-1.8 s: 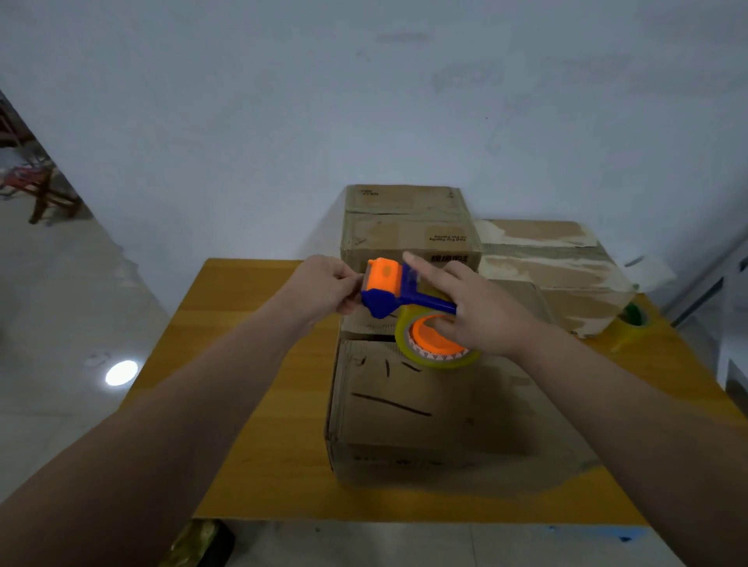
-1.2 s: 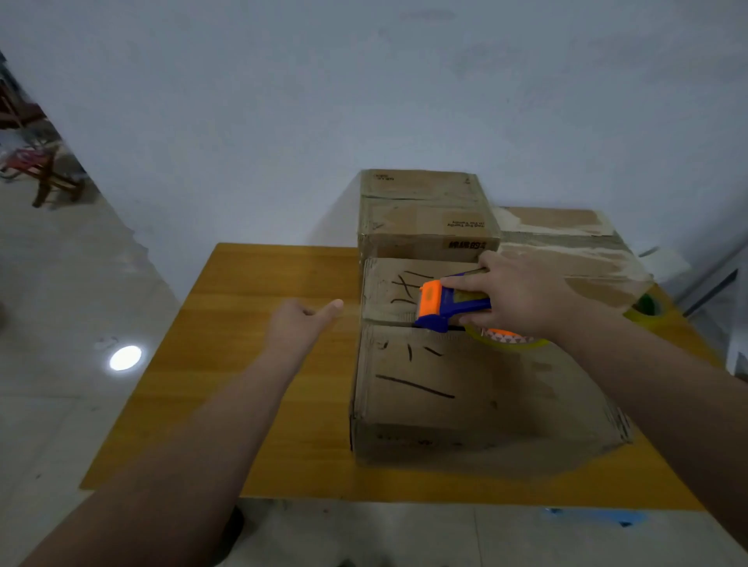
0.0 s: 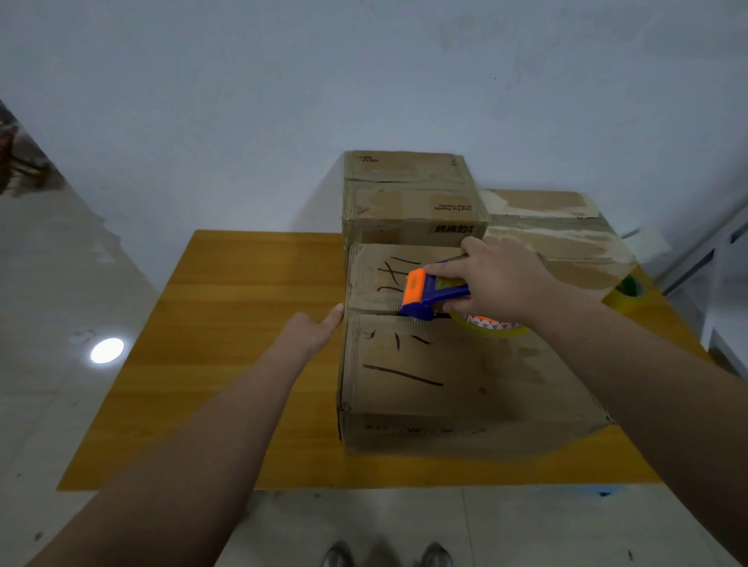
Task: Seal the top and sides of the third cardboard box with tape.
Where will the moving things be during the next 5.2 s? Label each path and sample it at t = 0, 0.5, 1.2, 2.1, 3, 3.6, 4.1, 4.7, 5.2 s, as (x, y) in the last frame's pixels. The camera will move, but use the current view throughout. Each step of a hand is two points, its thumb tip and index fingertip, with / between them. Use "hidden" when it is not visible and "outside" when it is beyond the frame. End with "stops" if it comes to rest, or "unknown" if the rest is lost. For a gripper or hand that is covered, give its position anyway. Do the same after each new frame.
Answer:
orange and blue tape dispenser with roll: (463, 296) (463, 297) (469, 294) (481, 295) (526, 306) (575, 299) (622, 312) (623, 312) (705, 312)
cardboard box with black handwriting: (464, 351) (464, 351) (467, 351) (471, 353) (484, 355) (481, 354) (478, 348) (476, 347) (486, 343)
left hand: (339, 303)/(309, 329) (341, 303)/(292, 304) (405, 341)/(364, 269) (400, 340)/(379, 278) (451, 344)/(420, 291) (451, 339)/(410, 288) (536, 351)/(492, 298) (540, 353)/(496, 295) (550, 347)/(506, 292)
right hand: (433, 301)/(418, 254) (433, 301)/(419, 253) (437, 300)/(420, 252) (441, 306)/(422, 253) (473, 306)/(451, 265) (507, 309)/(480, 257) (558, 312)/(534, 272) (558, 312)/(534, 272) (613, 316)/(579, 275)

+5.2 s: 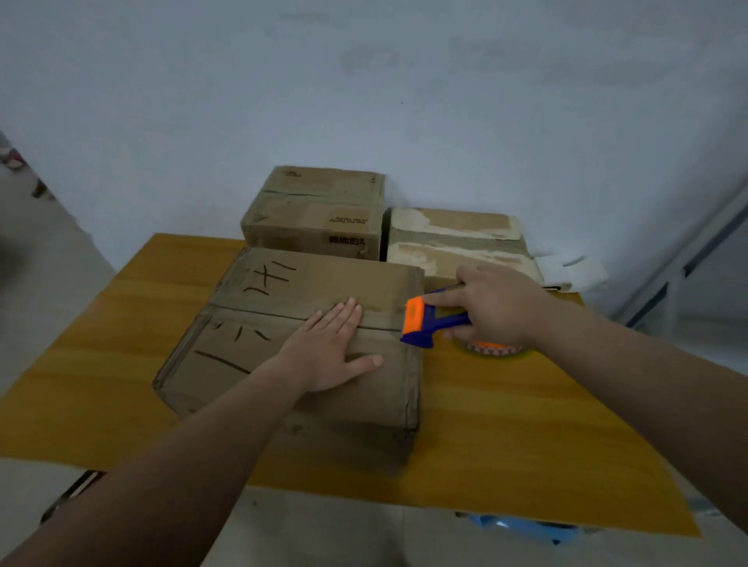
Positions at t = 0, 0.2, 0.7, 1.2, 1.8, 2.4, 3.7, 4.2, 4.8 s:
orange and blue tape dispenser with roll: (460, 323) (462, 323) (469, 326) (546, 340) (500, 365) (483, 391) (476, 408) stops
left hand: (381, 356)/(361, 302) (405, 353)/(369, 299) (438, 359)/(397, 300) (425, 336)/(401, 295) (424, 337)/(401, 295) (427, 337)/(399, 297) (426, 339)/(400, 299) (425, 342)/(400, 300) (404, 344)/(390, 304)
right hand: (433, 328)/(414, 287) (431, 324)/(412, 286) (437, 331)/(417, 288) (514, 347)/(490, 302) (466, 360)/(452, 332) (492, 365)/(506, 368) (433, 303)/(432, 325) (431, 337)/(427, 330) (437, 323)/(439, 314)

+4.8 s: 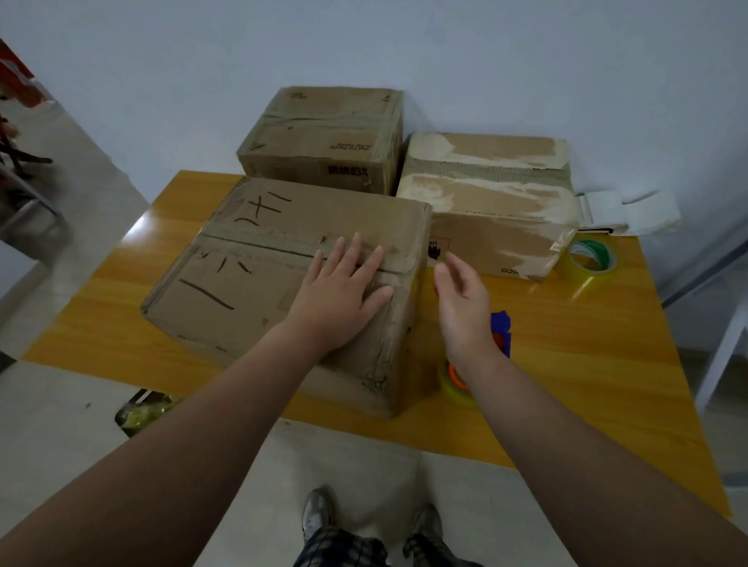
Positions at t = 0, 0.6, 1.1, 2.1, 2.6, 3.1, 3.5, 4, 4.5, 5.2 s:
orange and blue tape dispenser with roll: (491, 354) (491, 354) (491, 354) (468, 361) (469, 364) (386, 361) (278, 375) (201, 403) (192, 388) (191, 383)
cardboard box with black handwriting: (298, 281) (299, 286) (247, 302) (254, 313) (283, 293) (276, 291) stops
left hand: (389, 284)/(381, 241) (317, 266)/(322, 235) (247, 323)/(258, 257) (340, 391)/(335, 319) (322, 394)/(332, 333) (168, 311)/(271, 384) (123, 359)/(112, 405) (104, 348)/(78, 384) (109, 327)/(88, 346) (104, 347)/(101, 357)
right hand: (432, 263)/(441, 254) (400, 253)/(434, 237) (358, 302)/(397, 285) (455, 353)/(479, 348) (471, 379)/(493, 368) (384, 385)/(400, 326) (258, 399)/(266, 342) (170, 444)/(165, 345) (153, 426)/(124, 336) (156, 418)/(99, 347)

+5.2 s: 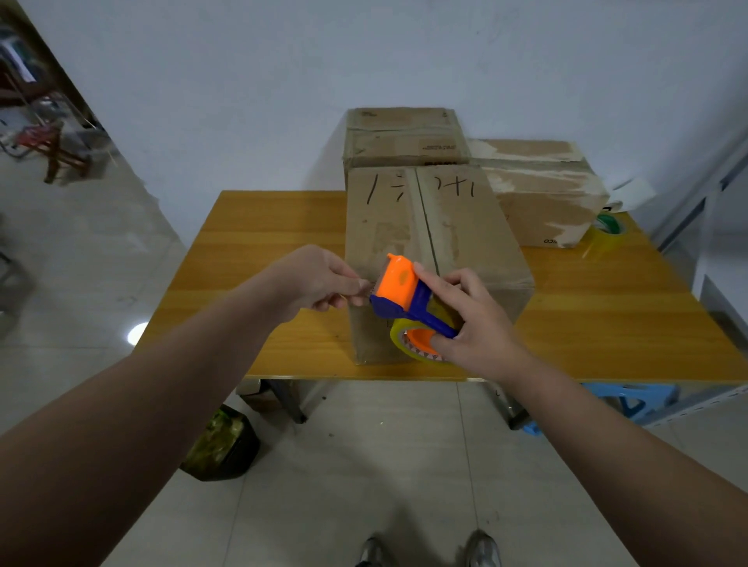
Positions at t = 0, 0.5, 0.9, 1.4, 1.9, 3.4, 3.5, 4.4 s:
orange and blue tape dispenser with roll: (418, 313) (463, 304) (444, 291) (433, 281) (431, 281) (432, 283) (431, 282) (539, 265)
left hand: (367, 284)/(364, 292) (311, 285)/(305, 300) (322, 279)/(289, 300) (318, 287)/(298, 310) (341, 292)/(332, 313) (364, 320)/(371, 252) (366, 319)/(372, 252) (373, 305)/(374, 263)
right hand: (421, 332)/(420, 260) (454, 323)/(436, 263) (428, 299)/(405, 248) (421, 289)/(390, 246) (419, 289)/(391, 250) (419, 289)/(391, 254) (419, 289)/(390, 254) (509, 282)/(475, 232)

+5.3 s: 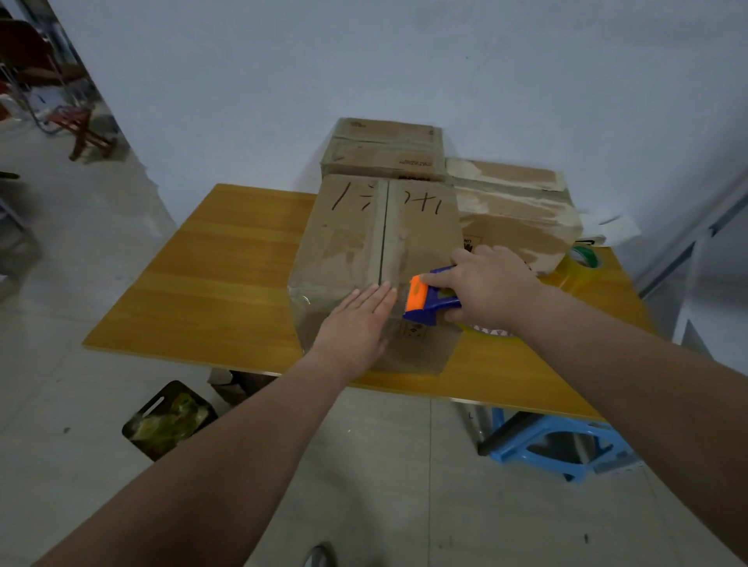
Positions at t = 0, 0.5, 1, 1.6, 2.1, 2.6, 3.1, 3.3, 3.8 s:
orange and blue tape dispenser with roll: (456, 303) (570, 304) (557, 312) (569, 313) (595, 314) (602, 322) (572, 357) (560, 362) (518, 360)
left hand: (390, 328)/(395, 275) (391, 330)/(402, 275) (421, 346)/(431, 280) (447, 341)/(460, 282) (459, 321)/(465, 279) (465, 322)/(465, 284) (460, 319)/(466, 279) (463, 322)/(464, 284) (481, 322)/(459, 287)
right hand: (432, 306)/(412, 263) (515, 311)/(492, 257) (504, 314)/(485, 276) (511, 314)/(488, 270) (539, 336)/(518, 278) (538, 334)/(518, 299) (528, 362)/(533, 352) (522, 336)/(531, 317) (518, 346)/(525, 374)

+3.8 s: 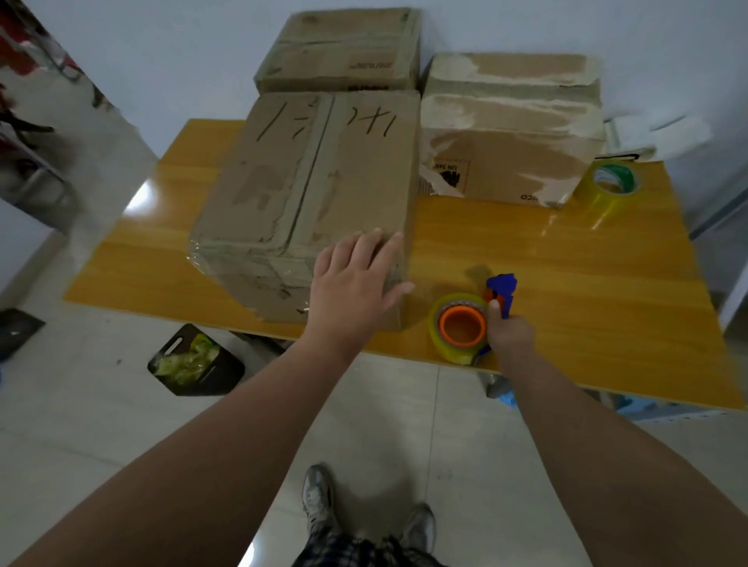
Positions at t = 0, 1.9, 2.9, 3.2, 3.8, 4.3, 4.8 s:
left hand: (409, 280)/(388, 234) (347, 295)/(353, 229) (345, 294)/(355, 228) (340, 290)/(353, 227) (258, 275)/(259, 222) (211, 256)/(231, 224) (221, 250)/(240, 211)
right hand: (493, 300)/(494, 333) (405, 276)/(414, 275) (371, 270)/(422, 283) (369, 277)/(407, 287) (371, 285)/(371, 221) (227, 286)/(235, 222) (231, 236)/(260, 213)

